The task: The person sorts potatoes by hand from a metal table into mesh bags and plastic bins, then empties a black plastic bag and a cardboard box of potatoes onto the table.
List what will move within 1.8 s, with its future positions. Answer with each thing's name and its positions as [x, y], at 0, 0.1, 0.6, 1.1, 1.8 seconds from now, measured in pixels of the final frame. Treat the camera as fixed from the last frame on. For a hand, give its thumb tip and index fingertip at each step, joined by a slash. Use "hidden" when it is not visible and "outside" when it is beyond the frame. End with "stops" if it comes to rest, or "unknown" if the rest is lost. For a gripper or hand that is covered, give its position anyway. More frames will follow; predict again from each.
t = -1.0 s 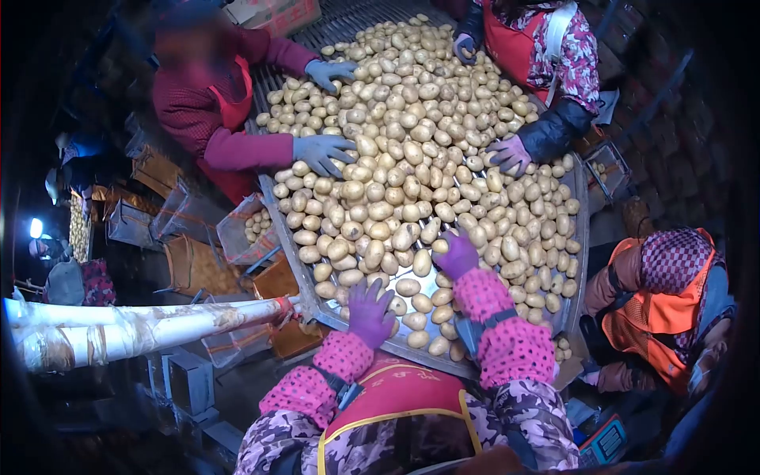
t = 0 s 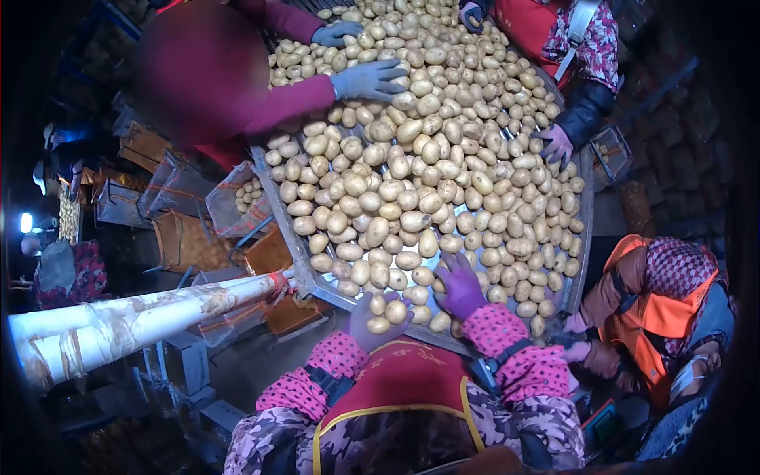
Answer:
handful of yellow potatoes: [386, 312] [389, 310] [407, 292] [378, 309] [209, 244]
left hand: [408, 321]/[407, 304] [409, 317]/[407, 301] [427, 313]/[426, 281] [369, 299]/[387, 293] [201, 249]/[214, 238]
right hand: [441, 286]/[435, 270] [438, 282]/[430, 264] [418, 297]/[434, 270] [394, 320]/[406, 283] [334, 348]/[341, 321]

